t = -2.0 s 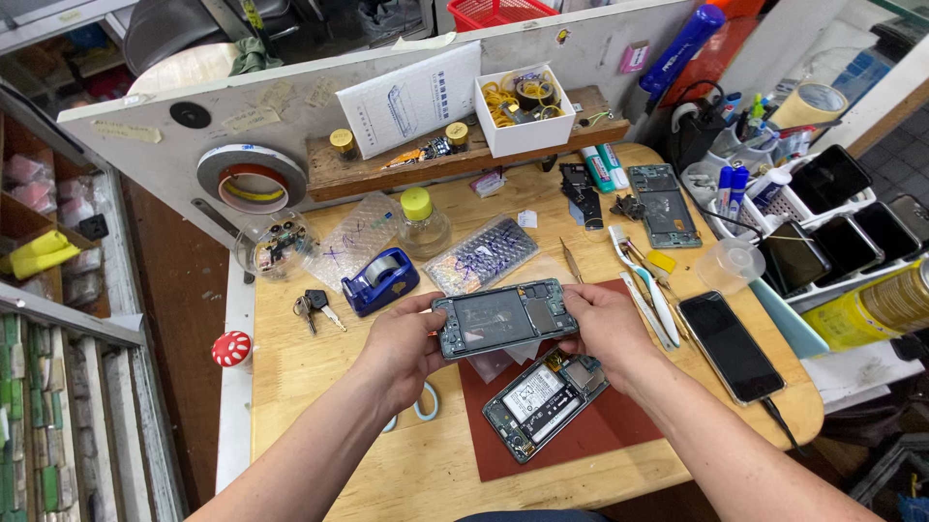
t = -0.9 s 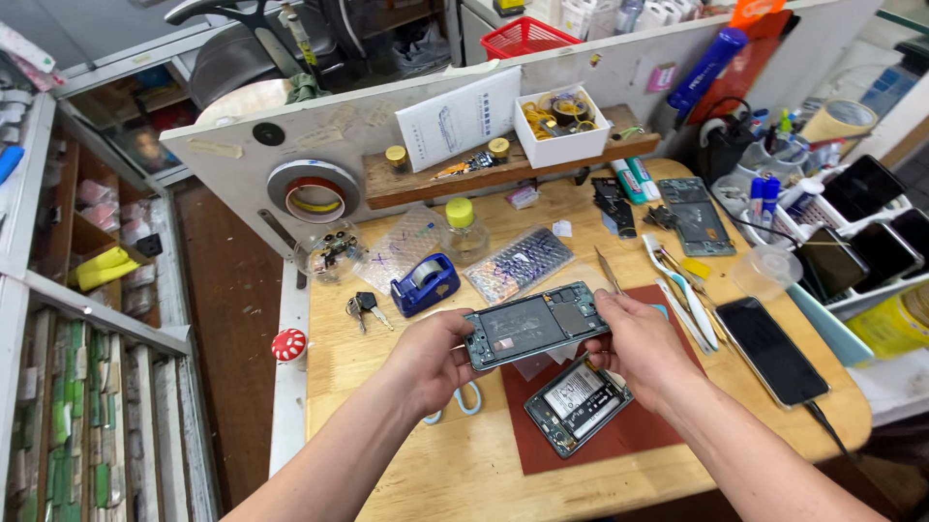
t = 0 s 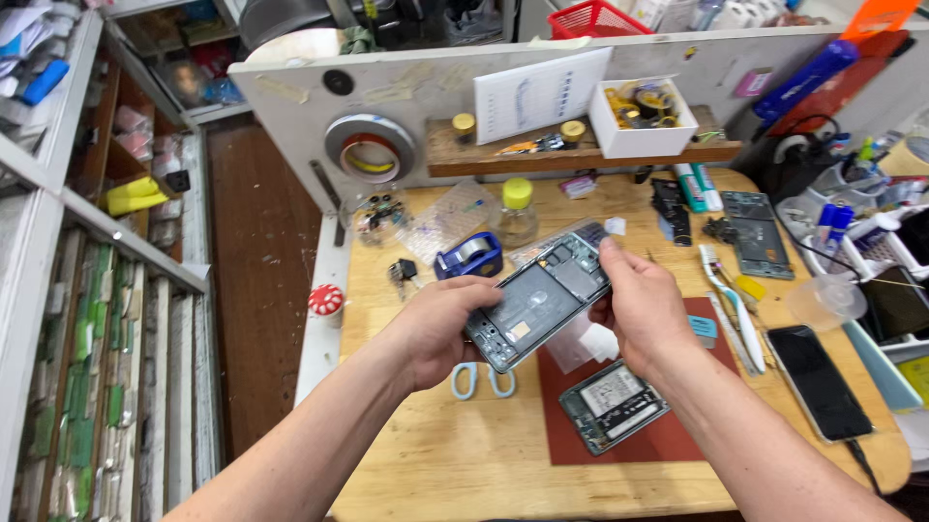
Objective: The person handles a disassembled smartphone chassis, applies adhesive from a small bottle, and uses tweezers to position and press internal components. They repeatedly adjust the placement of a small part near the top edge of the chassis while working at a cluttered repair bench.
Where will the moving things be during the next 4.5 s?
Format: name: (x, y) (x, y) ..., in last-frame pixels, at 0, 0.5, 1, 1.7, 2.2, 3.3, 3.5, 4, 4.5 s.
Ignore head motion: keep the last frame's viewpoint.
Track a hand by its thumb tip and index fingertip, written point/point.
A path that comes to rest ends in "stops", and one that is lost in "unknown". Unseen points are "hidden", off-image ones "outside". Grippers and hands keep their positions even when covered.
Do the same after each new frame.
empty gray phone chassis: (539, 302) (418, 304) (174, 312) outside outside outside outside outside outside
left hand: (494, 291)/(504, 289) (401, 282)/(424, 282) (109, 277)/(159, 284) outside outside outside outside outside outside
right hand: (608, 243)/(585, 260) (473, 203)/(454, 228) (205, 198)/(201, 227) outside outside outside outside outside outside

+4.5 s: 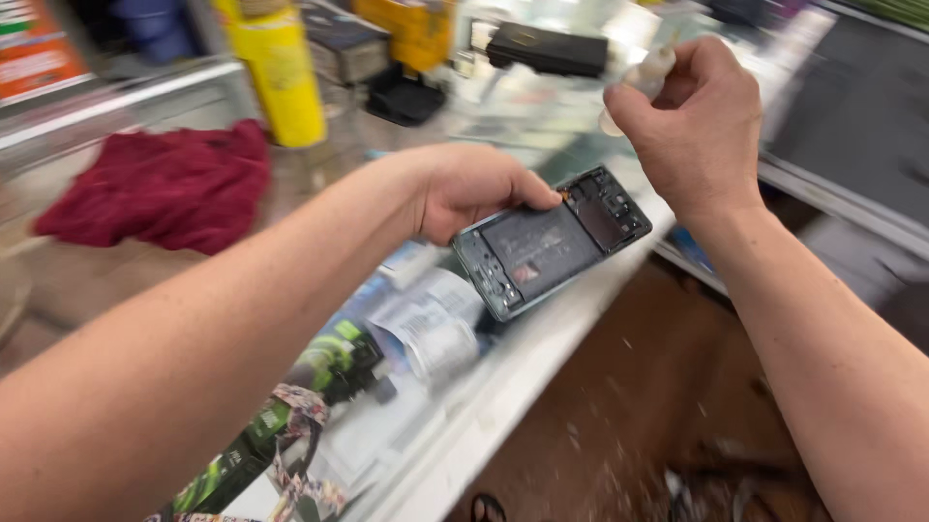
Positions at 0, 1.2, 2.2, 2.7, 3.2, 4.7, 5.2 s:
left hand: (558, 197)/(563, 220) outside unknown

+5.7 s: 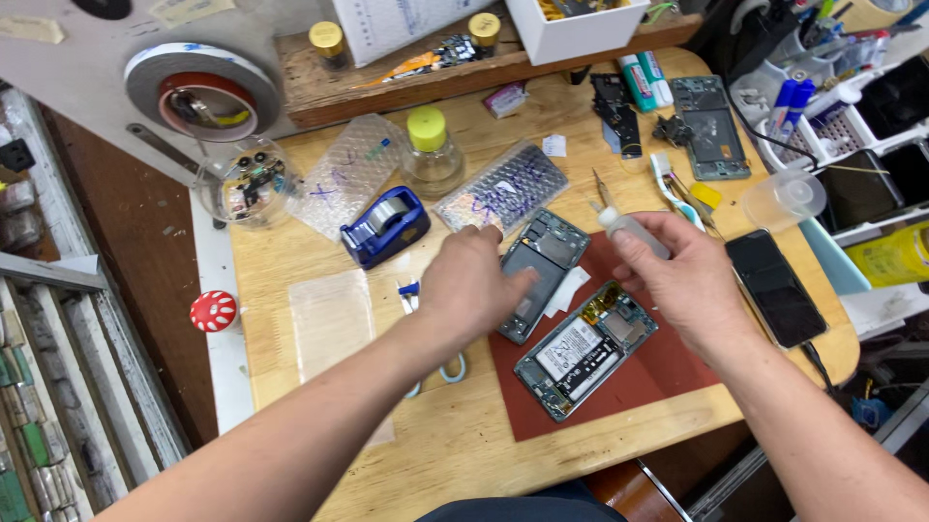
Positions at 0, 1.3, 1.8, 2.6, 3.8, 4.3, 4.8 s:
small translucent needle-tip bottle: (634, 236) (607, 253) (626, 238) (592, 129) (587, 148) stops
thin metal blade strip: (679, 244) (679, 244) hidden hidden (692, 225) (665, 243) (636, 262)
left hand: (531, 278)/(494, 252) (553, 328)/(531, 259) (563, 328)/(534, 246) (611, 141)/(602, 124) (473, 215)/(470, 213) (426, 317)/(398, 336) (433, 327)/(391, 329)
right hand: (619, 240)/(621, 229) (600, 265)/(599, 239) (622, 241)/(617, 224) (687, 257)/(672, 249) (703, 241)/(708, 233) (584, 264)/(581, 257) (548, 303)/(544, 293)

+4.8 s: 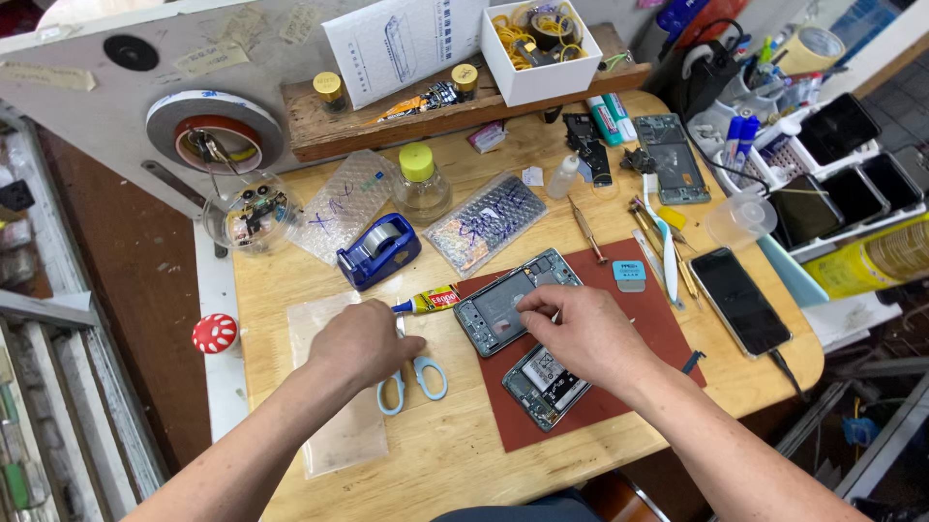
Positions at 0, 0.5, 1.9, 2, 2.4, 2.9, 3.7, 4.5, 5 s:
black tweezers: hidden hidden hidden hidden hidden hidden hidden (821, 30) (915, 29)
silver utility knife: hidden hidden hidden hidden hidden (795, 84) hidden hidden (916, 29)
thin metal blade strip: (614, 283) (582, 304) hidden hidden hidden hidden (792, 134) (784, 140) hidden
white wiping cloth: hidden hidden hidden hidden hidden hidden hidden (766, 70) (809, 65)
left hand: (421, 348)/(382, 351) (563, 303)/(555, 305) (658, 234)/(651, 246) (655, 239)/(645, 250) (572, 278)/(556, 276) (643, 210)/(633, 219) (799, 112)/(790, 121) (797, 107)/(786, 117) (821, 91)/(822, 85)
right hand: (527, 323)/(525, 313) (604, 289)/(594, 285) (675, 231)/(669, 237) (671, 236)/(661, 240) (798, 64)/(807, 38) (825, 76)/(827, 73) (785, 92)/(769, 72) (852, 8)/(857, 8) outside

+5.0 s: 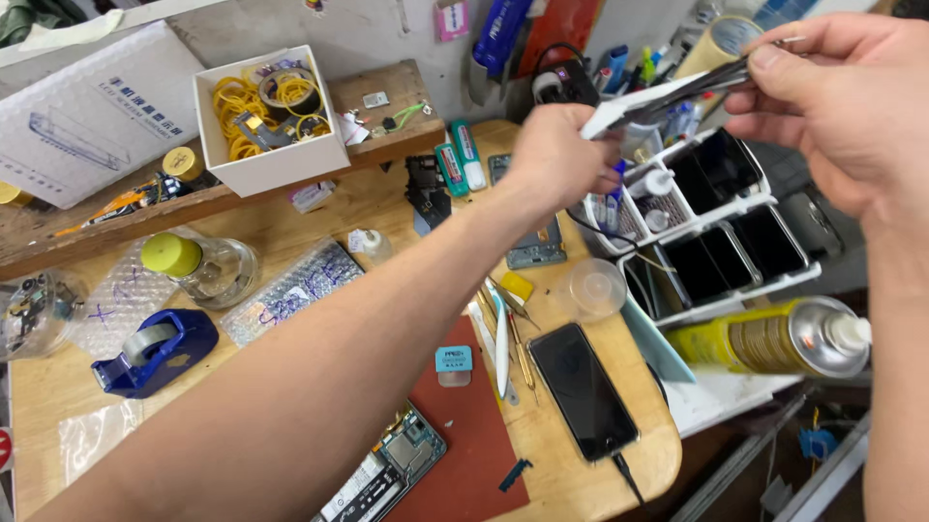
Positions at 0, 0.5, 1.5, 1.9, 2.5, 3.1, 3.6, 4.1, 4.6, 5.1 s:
empty gray phone chassis: (323, 398) (323, 398) (323, 398) (323, 398) (323, 398) (323, 398) (323, 398) (309, 385) stops
black tweezers: (697, 87) (531, 249) (224, 426) (150, 436) (33, 481) (45, 450) (316, 427) (300, 396) (291, 391) (293, 394)
silver utility knife: (675, 96) (521, 244) (239, 364) (156, 408) (7, 450) (31, 431) (46, 419) stops
thin metal blade strip: hidden hidden hidden (178, 405) (59, 482) (80, 424) stops
white wiping cloth: (624, 110) (468, 238) (386, 283) (402, 264) stops
left hand: (615, 153)/(623, 142) (443, 205)/(479, 240) (238, 406)/(271, 367) (119, 406)/(160, 384) outside/(28, 456) (1, 456)/(1, 438) (116, 459)/(119, 441) (245, 457)/(227, 407) (251, 468)/(228, 418) (250, 473)/(228, 422)
right hand: (765, 51)/(755, 54) (592, 211)/(576, 208) (381, 297)/(375, 279) (231, 358)/(242, 348) (22, 495)/(52, 488) (49, 455)/(48, 453) (290, 400)/(301, 399) (286, 411)/(300, 390) stops

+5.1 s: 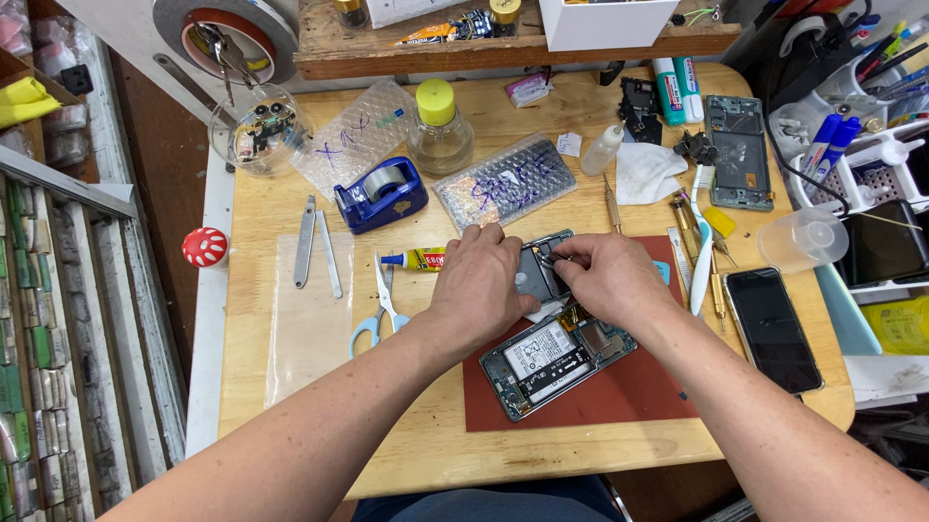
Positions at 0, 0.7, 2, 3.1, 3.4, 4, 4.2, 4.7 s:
black tweezers: (560, 258) (555, 252) hidden (558, 257) (556, 230) (554, 239) (555, 246) (553, 251)
right hand: (559, 266)/(556, 254) (557, 260)/(553, 251) (559, 275)/(550, 260) (558, 265)/(560, 253) (565, 242)/(566, 234) (557, 252)/(557, 242) (558, 257)/(560, 251) (554, 262)/(557, 256)

